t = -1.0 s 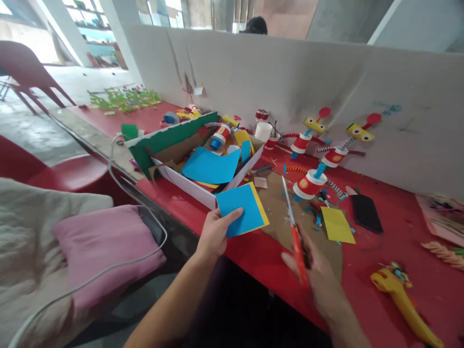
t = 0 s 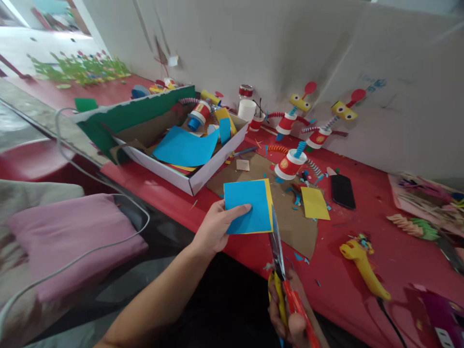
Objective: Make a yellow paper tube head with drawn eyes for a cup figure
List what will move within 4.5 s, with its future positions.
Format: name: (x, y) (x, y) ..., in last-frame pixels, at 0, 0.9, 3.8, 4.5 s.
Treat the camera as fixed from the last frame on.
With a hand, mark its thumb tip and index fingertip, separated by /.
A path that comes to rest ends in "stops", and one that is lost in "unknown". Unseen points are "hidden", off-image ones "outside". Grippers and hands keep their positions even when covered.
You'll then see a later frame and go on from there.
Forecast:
blue and yellow paper sheets: (248, 207) (250, 207) (250, 206) (222, 191)
red and yellow scissors: hidden (284, 278) (282, 242) (290, 232)
left hand: (253, 204)/(252, 200) (256, 204)/(254, 200) (254, 201)/(257, 201) (226, 190)/(224, 184)

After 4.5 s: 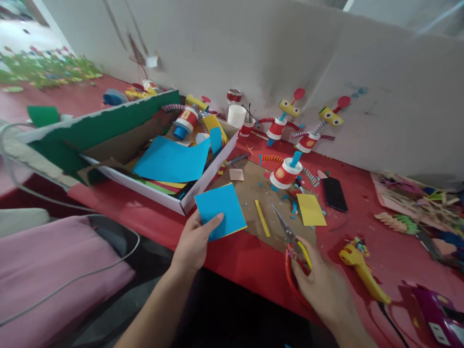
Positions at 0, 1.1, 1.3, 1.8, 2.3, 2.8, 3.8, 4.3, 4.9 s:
blue and yellow paper sheets: (220, 212) (271, 203) (281, 195) (290, 202) (290, 205) (296, 201) (290, 202) (288, 196) (290, 201)
left hand: (225, 212)/(221, 202) (271, 193)/(269, 190) (279, 192)/(279, 190) (286, 200)/(290, 192) (282, 205)/(293, 198) (288, 194)/(284, 190) (282, 195)/(282, 194) (287, 200)/(284, 194) (284, 195)/(282, 192)
right hand: (295, 255)/(296, 238) (292, 221)/(279, 216) (301, 211)/(290, 209) (301, 202)/(295, 207) (300, 204)/(296, 200) (308, 201)/(301, 200) (302, 203)/(297, 203) stops

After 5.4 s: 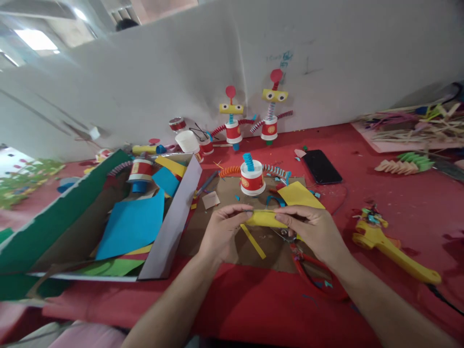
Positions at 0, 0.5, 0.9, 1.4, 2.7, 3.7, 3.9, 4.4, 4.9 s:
blue and yellow paper sheets: (266, 218) (267, 220) (267, 219) (265, 218) (260, 210) (261, 214) (264, 215) (269, 216) (267, 220)
left hand: (255, 212)/(253, 209) (255, 214)/(252, 211) (253, 214)/(251, 212) (257, 215)/(251, 215) (257, 212)/(244, 207) (259, 213)/(248, 208) (261, 215)/(251, 210) (260, 221)/(253, 204) (258, 216)/(250, 212)
right hand: (276, 216)/(272, 212) (278, 213)/(277, 209) (281, 214)/(276, 213) (275, 218)/(277, 216) (281, 215)/(276, 219) (274, 218)/(273, 223) (273, 219)/(272, 221) (275, 216)/(268, 213) (273, 219)/(266, 217)

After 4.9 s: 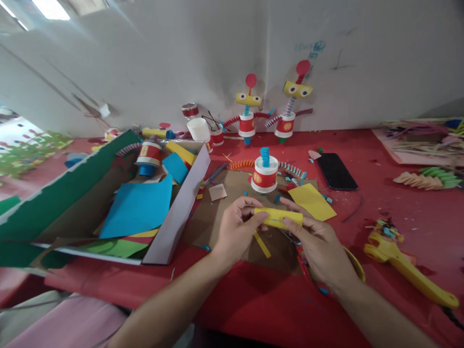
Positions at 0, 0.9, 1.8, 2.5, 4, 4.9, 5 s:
blue and yellow paper sheets: (278, 218) (284, 215) (258, 216) (279, 205) (268, 241) (254, 257) (253, 258)
red and yellow scissors: (303, 257) (303, 257) (303, 257) (303, 257) (312, 252) (304, 247) (303, 246)
left hand: (270, 213)/(261, 209) (271, 216)/(258, 200) (258, 208)/(249, 198) (266, 211)/(258, 202) (260, 216)/(259, 217) (252, 229)/(250, 226) (253, 230)/(250, 227)
right hand: (285, 218)/(277, 216) (291, 223)/(286, 230) (312, 229)/(311, 211) (295, 232)/(301, 214) (336, 267)/(325, 244) (326, 268)/(310, 243) (325, 268)/(310, 243)

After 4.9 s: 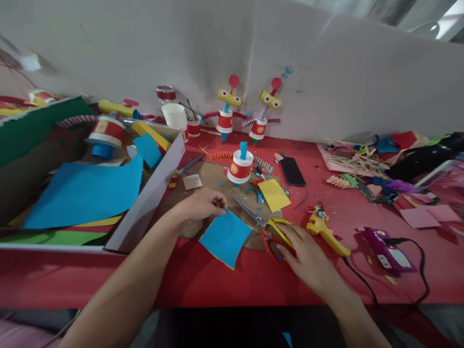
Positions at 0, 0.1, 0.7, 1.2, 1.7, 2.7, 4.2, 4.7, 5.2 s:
blue and yellow paper sheets: (226, 238) (226, 239) (234, 233) (239, 230) (241, 214) stops
red and yellow scissors: (267, 227) (266, 227) (275, 218) (269, 225) stops
yellow hot glue gun: (325, 233) (325, 233) (325, 233) (319, 226) (293, 245) (280, 246) (276, 247) (272, 248) (276, 250)
right hand: (281, 242)/(272, 225) (281, 242)/(271, 225) (283, 235)/(280, 221) (323, 234)/(324, 223) (286, 254)/(290, 274) (270, 257)/(282, 278) (265, 255)/(276, 279) (260, 258)/(269, 281) (265, 261)/(281, 287)

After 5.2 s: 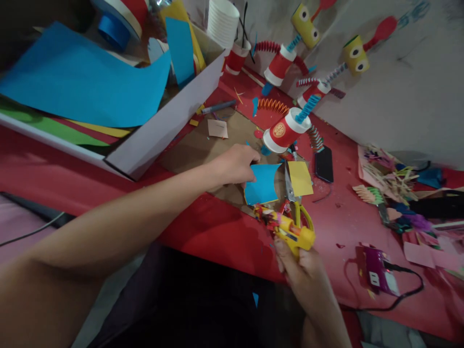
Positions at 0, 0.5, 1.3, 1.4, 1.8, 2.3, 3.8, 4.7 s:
blue and yellow paper sheets: (262, 185) (274, 186) (289, 176) (292, 175) (293, 168) stops
yellow hot glue gun: (293, 234) (332, 222) (350, 225) stops
left hand: (250, 180)/(251, 174) (268, 173)/(262, 173) (280, 157)/(273, 165) (278, 146)/(277, 160) (280, 155)/(277, 152) (278, 155)/(277, 154) (282, 155)/(282, 154) (283, 162)/(281, 153)
right hand: (280, 241)/(285, 269) (331, 223)/(337, 218) (301, 194)/(300, 192) (303, 192)/(305, 189) (304, 181)/(303, 180) (303, 178)/(301, 183) (299, 175)/(295, 177) (302, 175)/(300, 177)

